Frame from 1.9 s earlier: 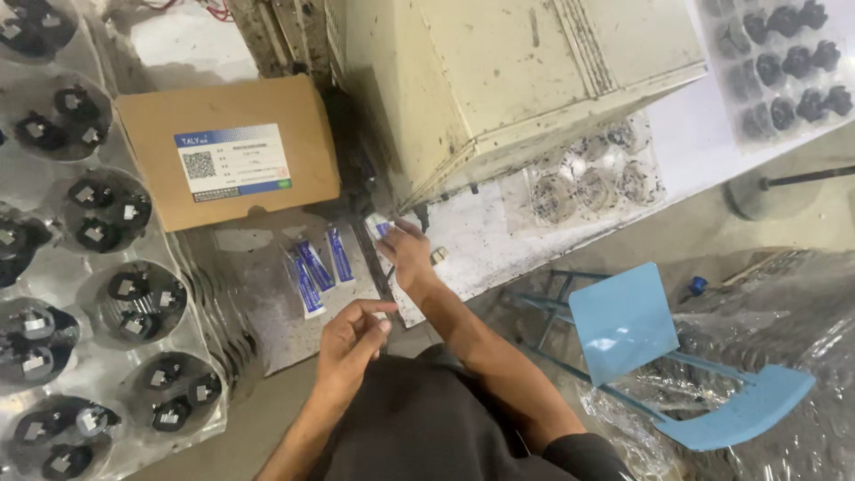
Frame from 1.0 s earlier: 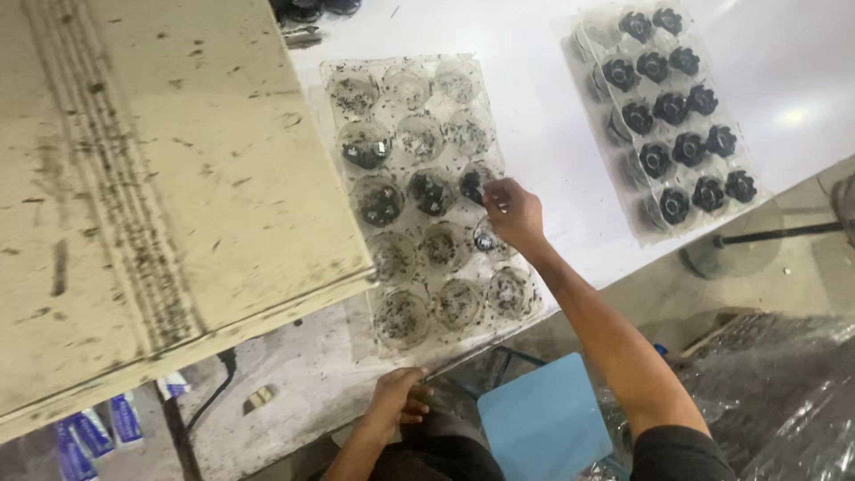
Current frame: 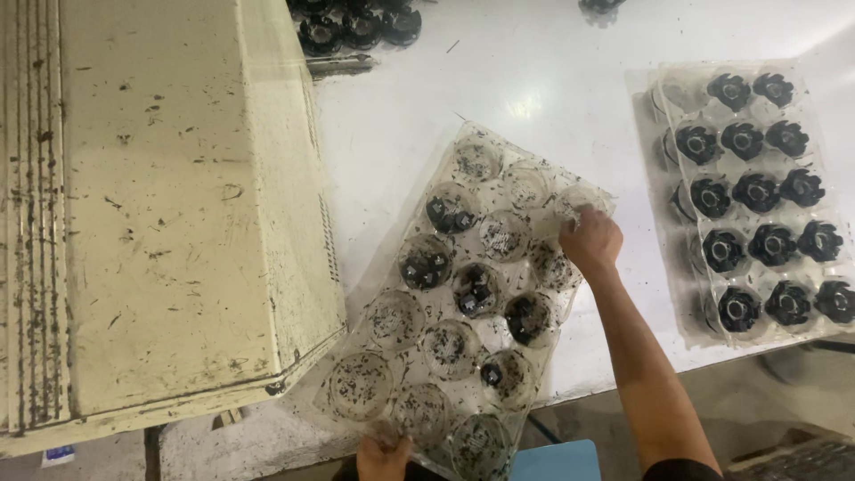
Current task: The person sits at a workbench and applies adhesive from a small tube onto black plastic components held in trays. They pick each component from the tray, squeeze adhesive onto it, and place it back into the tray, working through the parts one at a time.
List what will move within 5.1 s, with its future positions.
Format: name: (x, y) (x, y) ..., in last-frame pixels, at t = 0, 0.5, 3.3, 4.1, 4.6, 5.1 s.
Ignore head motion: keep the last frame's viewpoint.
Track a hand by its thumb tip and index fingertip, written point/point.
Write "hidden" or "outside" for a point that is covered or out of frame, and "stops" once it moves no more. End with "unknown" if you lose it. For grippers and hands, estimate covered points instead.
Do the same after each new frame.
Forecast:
white and blue adhesive tube with nozzle: (138, 378) (138, 378) (138, 378) (195, 364) (186, 381) (158, 400)
stained clear plastic tray: (470, 297) (458, 312) outside outside stops
grey knit cloth: (69, 349) (69, 349) (69, 349) (69, 349) (172, 335) (155, 355)
left hand: (403, 421)/(384, 425) (373, 451)/(352, 425) outside outside (175, 345)/(166, 334) (133, 368)/(129, 362)
right hand: (559, 214)/(569, 203) (542, 180)/(558, 179) unknown

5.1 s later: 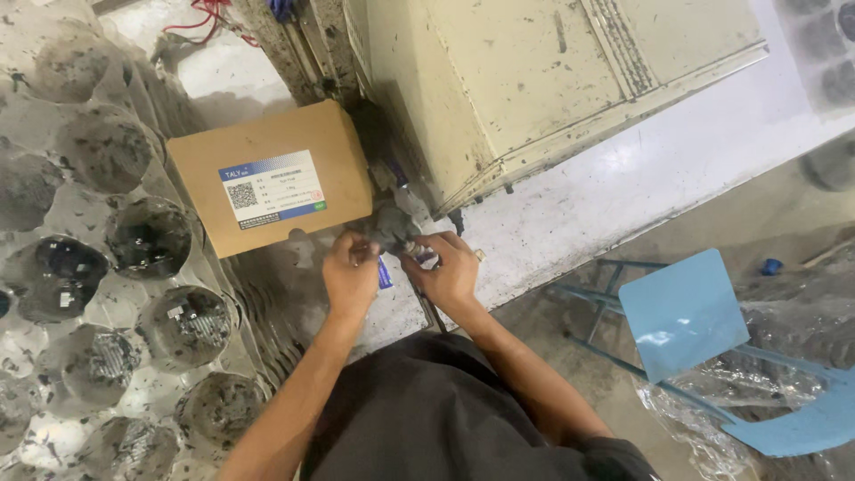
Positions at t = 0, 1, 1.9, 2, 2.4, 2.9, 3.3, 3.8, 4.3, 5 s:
white and blue adhesive tube with nozzle: (422, 254) (436, 320) (420, 325) (418, 326) (410, 328) (408, 327) (409, 331) (412, 327) (405, 330) (409, 339)
grey knit cloth: (393, 227) (423, 296) (386, 296) (390, 298) (384, 301) (385, 296) (387, 291) (390, 292) (387, 297) (375, 298)
left hand: (375, 245)/(367, 241) (411, 308)/(405, 297) (369, 331)/(374, 316) (373, 333)/(376, 320) (358, 328)/(356, 314) (368, 319)/(360, 308) (377, 310)/(365, 299) (375, 316)/(365, 299) (373, 324)/(365, 304) (353, 328)/(351, 311)
right hand: (405, 257)/(416, 239) (425, 331)/(439, 313) (438, 296)/(426, 305) (431, 300)/(421, 308) (413, 344)/(417, 337) (402, 346)/(400, 341) (414, 328)/(406, 346) (409, 346)/(408, 347) (405, 352)/(399, 349) (416, 361)/(408, 355)

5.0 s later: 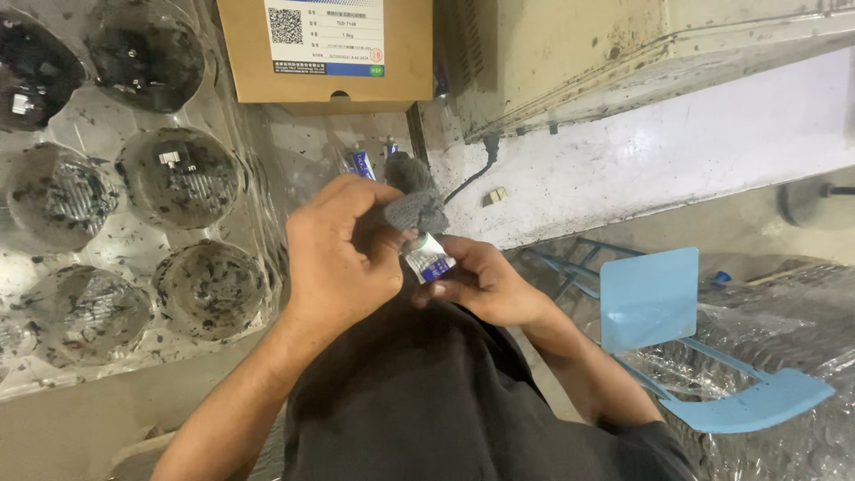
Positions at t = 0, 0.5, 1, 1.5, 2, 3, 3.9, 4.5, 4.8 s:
white and blue adhesive tube with nozzle: (429, 258) (428, 264) (425, 259) (423, 298) (426, 295) (445, 238) (476, 184) (461, 187) (399, 178)
grey knit cloth: (414, 200) (421, 208) (410, 209) (405, 241) (403, 244) (405, 213) (408, 179) (434, 139) (434, 139)
left hand: (391, 226)/(397, 204) (389, 235)/(401, 209) (388, 231)/(384, 217) (390, 229)/(400, 213) (393, 234)/(400, 215) (410, 229)/(386, 239) (370, 157)/(389, 158) (275, 237)/(374, 133) (235, 243)/(223, 187)
right hand: (437, 282)/(427, 274) (425, 284)/(415, 272) (420, 281)/(412, 266) (459, 291)/(469, 301) (432, 335)/(431, 330) (450, 252)/(449, 226) (486, 192)/(480, 176) (483, 192)/(459, 174) (421, 181)/(400, 163)

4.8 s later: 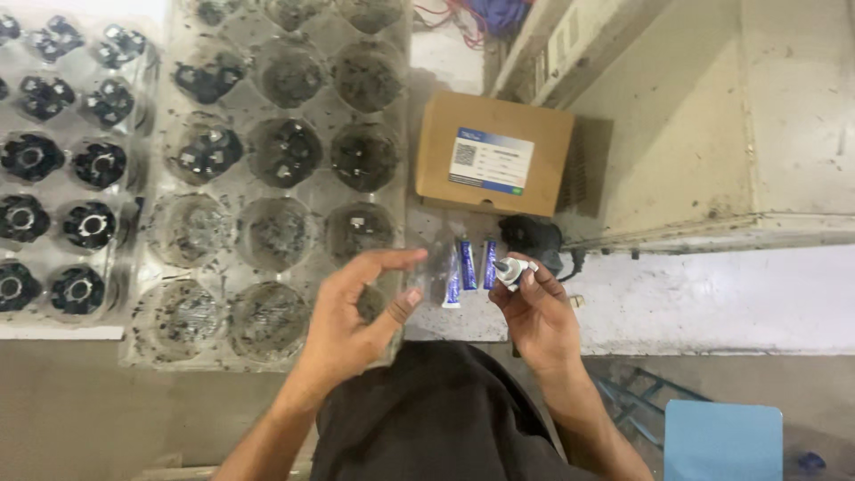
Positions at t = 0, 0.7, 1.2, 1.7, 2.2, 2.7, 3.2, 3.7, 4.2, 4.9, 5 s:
white and blue adhesive tube with nozzle: (512, 271) (386, 278) (343, 283) (247, 337) (224, 338) (220, 338) (215, 341) (224, 344) (230, 342) (325, 332) (340, 332)
small black round component: hidden (315, 143) (273, 127) (187, 281) (168, 282) (179, 285) (189, 286) (202, 317) (209, 314) (232, 190) (243, 158)
left hand: (417, 293)/(417, 253) (291, 140)/(315, 129) (272, 147)/(266, 106) (195, 298)/(181, 251) (174, 297)/(160, 249) (186, 303)/(171, 250) (200, 313)/(189, 252) (168, 331)/(231, 296) (179, 332)/(233, 294) (236, 216)/(225, 175) (245, 177)/(238, 143)
right hand: (531, 277)/(514, 260) (400, 289)/(397, 265) (335, 304)/(357, 273) (234, 347)/(263, 326) (217, 346)/(240, 333) (235, 333)/(223, 337) (217, 333)/(228, 335) (218, 344)/(244, 336) (231, 338)/(242, 337) (310, 331)/(343, 333) (328, 332)/(361, 336)

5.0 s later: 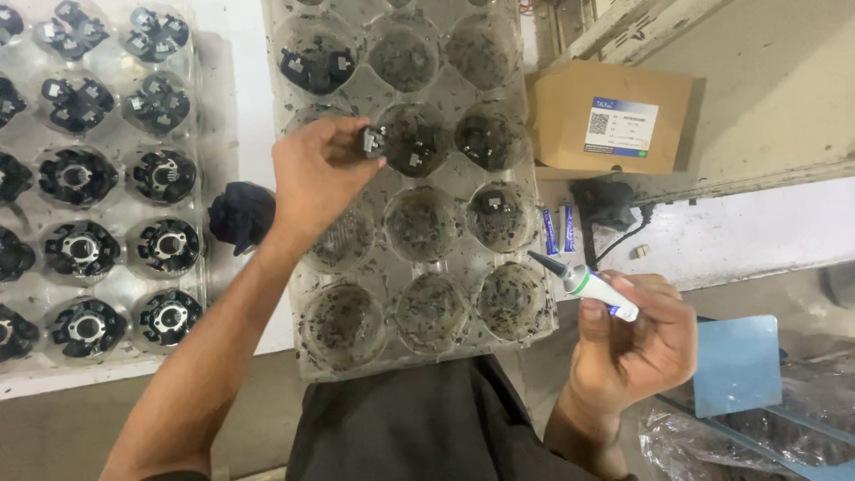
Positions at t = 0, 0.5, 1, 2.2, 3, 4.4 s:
white and blue adhesive tube with nozzle: (596, 290) (600, 298) (596, 290) (533, 325) (514, 347) (516, 329)
small black round component: (373, 142) (402, 127) stops
small black round component: (415, 160) (415, 160) (417, 161) (443, 297) (434, 305) (441, 321)
left hand: (379, 161)/(368, 126) (399, 144)/(399, 112) (416, 165)/(413, 167) (459, 317)/(446, 265) (440, 329)/(435, 274) (446, 340)/(445, 288)
right hand: (587, 292)/(619, 290) (594, 303)/(622, 295) (588, 296)/(620, 285) (523, 338)/(568, 332) (507, 349)/(542, 358) (510, 334)/(552, 332)

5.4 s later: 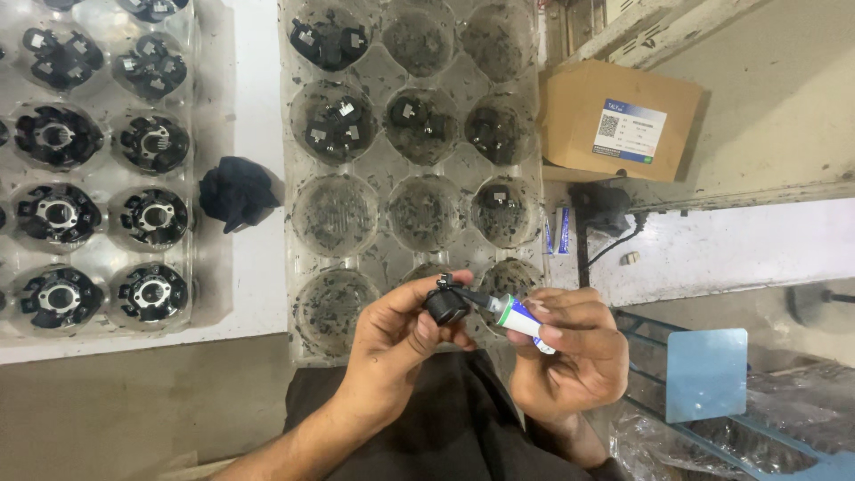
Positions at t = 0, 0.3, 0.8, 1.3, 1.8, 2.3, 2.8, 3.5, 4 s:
white and blue adhesive tube with nozzle: (521, 321) (587, 302) (649, 291) (651, 285) (613, 287) (600, 293) (542, 283) (505, 349) (491, 352)
small black round component: (446, 303) (427, 233) (394, 147) hidden hidden hidden (421, 148) stops
small black round component: (438, 127) (438, 127) (438, 127) (437, 121) (436, 114) (435, 107) (433, 284) (409, 304) (402, 307)
left hand: (433, 320)/(459, 280) (435, 252)/(427, 208) (413, 162)/(378, 160) (423, 133)/(429, 118) (420, 111)/(426, 103) (441, 99)/(424, 85) (436, 310)/(396, 284) (414, 313)/(405, 272) (412, 321)/(404, 272)
right hand: (511, 318)/(551, 328) (575, 308)/(617, 308) (643, 296)/(682, 294) (645, 294)/(679, 286) (609, 296)/(639, 286) (599, 302)/(628, 292) (540, 301)/(573, 283) (490, 352)/(537, 362) (484, 360)/(513, 370)

